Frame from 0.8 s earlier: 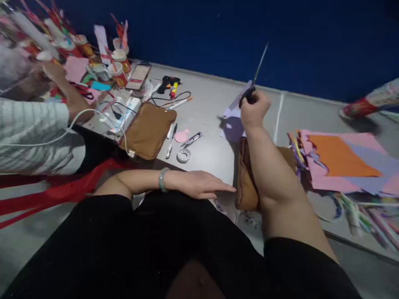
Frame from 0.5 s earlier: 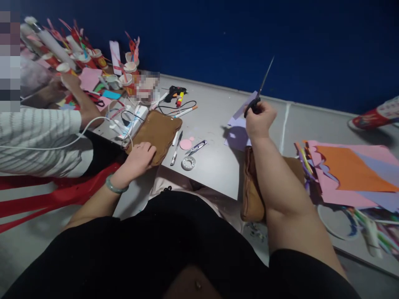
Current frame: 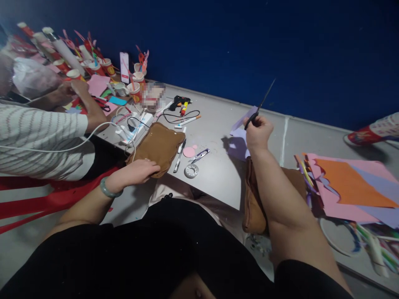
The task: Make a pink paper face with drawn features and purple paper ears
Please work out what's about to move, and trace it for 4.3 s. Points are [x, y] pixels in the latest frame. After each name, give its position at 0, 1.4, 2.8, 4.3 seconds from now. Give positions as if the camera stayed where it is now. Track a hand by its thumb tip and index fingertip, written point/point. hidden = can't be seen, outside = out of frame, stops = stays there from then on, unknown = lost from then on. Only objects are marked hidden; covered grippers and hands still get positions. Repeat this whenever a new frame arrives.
black-handled scissors: [257, 110] [261, 109] [240, 124] [256, 110]
small purple paper strip: [245, 118] [232, 120] [228, 125] [234, 127]
left hand: [148, 174]/[152, 176] [228, 111]/[224, 122] [225, 128]/[229, 126] [229, 131]/[227, 130]
right hand: [241, 117]/[247, 122] [240, 115]/[246, 125] [229, 131]/[232, 130] [239, 116]/[241, 126]

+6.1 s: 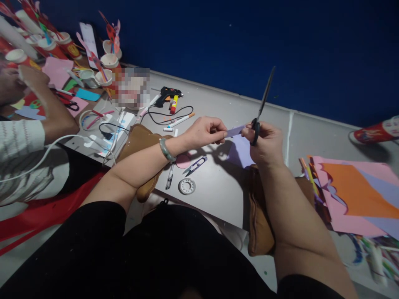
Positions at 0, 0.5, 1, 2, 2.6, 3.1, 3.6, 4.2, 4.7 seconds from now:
black-handled scissors: [260, 114] [265, 114] [265, 113] [268, 113] [269, 114] [266, 114] [249, 122] [239, 127] [247, 134]
small purple paper strip: [235, 131] [236, 131] [235, 131] [239, 130] [238, 130] [239, 131] [230, 135] [231, 136] [216, 108]
left hand: [229, 136]/[225, 137] [238, 144]/[231, 134] [238, 145]/[228, 137] [237, 136]/[225, 138] [233, 137]/[226, 138] [238, 138]/[223, 139] [228, 144]/[226, 135] [230, 138]/[229, 136] [216, 106]/[213, 112]
right hand: [237, 125]/[245, 129] [241, 125]/[250, 130] [241, 126]/[248, 131] [240, 127]/[249, 131] [241, 127]/[249, 131] [241, 129]/[247, 133] [227, 134]/[240, 138] [221, 135]/[235, 140] [235, 137]/[239, 140]

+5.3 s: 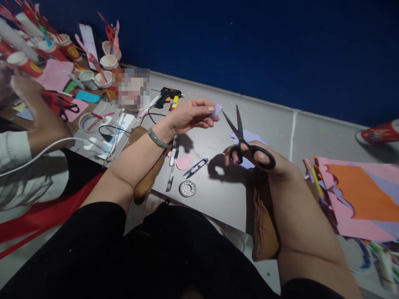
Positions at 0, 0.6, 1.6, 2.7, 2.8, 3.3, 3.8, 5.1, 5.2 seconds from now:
small purple paper strip: [217, 110] [217, 111] [220, 118] [222, 117] [222, 117] [222, 116] [222, 115] [220, 116] [219, 113]
left hand: [215, 105]/[215, 110] [217, 105]/[215, 110] [229, 115]/[219, 120] [227, 119]/[216, 112] [228, 119]/[216, 112] [228, 118]/[216, 110] [231, 116]/[214, 112] [226, 111]/[214, 116] [222, 107]/[213, 114]

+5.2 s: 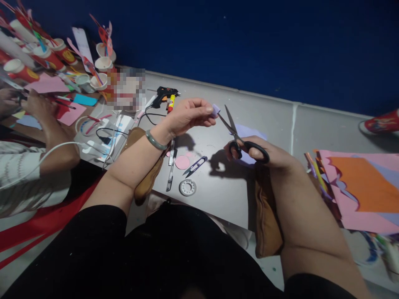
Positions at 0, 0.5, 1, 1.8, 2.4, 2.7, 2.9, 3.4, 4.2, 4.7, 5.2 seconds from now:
black-handled scissors: [236, 136] [236, 138] [235, 138] [234, 138] [235, 130] [234, 129] [235, 129] [265, 113] [240, 122] [248, 117] [263, 112]
small purple paper strip: [215, 110] [211, 106] [211, 107] [218, 121] [218, 117] [218, 116] [218, 115] [218, 119] [227, 135] [227, 130] [233, 121]
left hand: [218, 104]/[210, 111] [212, 101]/[209, 109] [212, 103]/[207, 108] [225, 120]/[211, 113] [226, 120]/[216, 117] [226, 119]/[215, 117] [227, 118]/[214, 116] [225, 121]/[213, 118] [220, 136]/[221, 137] [229, 125]/[218, 127] [243, 124]/[225, 127]
right hand: [249, 152]/[238, 159] [249, 154]/[237, 160] [248, 155]/[237, 159] [245, 152]/[233, 158] [256, 136]/[238, 153] [256, 132]/[241, 149] [255, 132]/[243, 149] [276, 116]/[261, 139] [224, 133]/[236, 137] [224, 132]/[236, 133] [234, 122]/[243, 129]

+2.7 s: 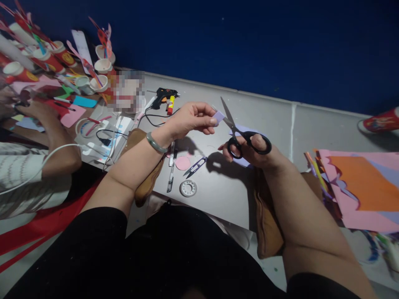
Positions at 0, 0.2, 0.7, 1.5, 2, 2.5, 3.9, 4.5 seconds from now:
black-handled scissors: [234, 130] [235, 130] [265, 114] [240, 123] [248, 117] [262, 112] [234, 139] [234, 138]
small purple paper strip: [218, 117] [218, 116] [217, 120] [227, 135] [227, 130] [233, 122] [210, 98] [210, 100]
left hand: [226, 120]/[215, 117] [227, 119]/[214, 117] [225, 122]/[213, 119] [220, 137]/[221, 137] [229, 125]/[218, 127] [243, 125]/[225, 128] [211, 96]/[205, 102] [211, 98]/[210, 97]
right hand: [256, 133]/[241, 149] [255, 132]/[244, 149] [275, 116]/[261, 139] [223, 134]/[236, 138] [224, 133]/[236, 134] [234, 123]/[243, 129] [244, 158]/[227, 162] [251, 160]/[228, 162]

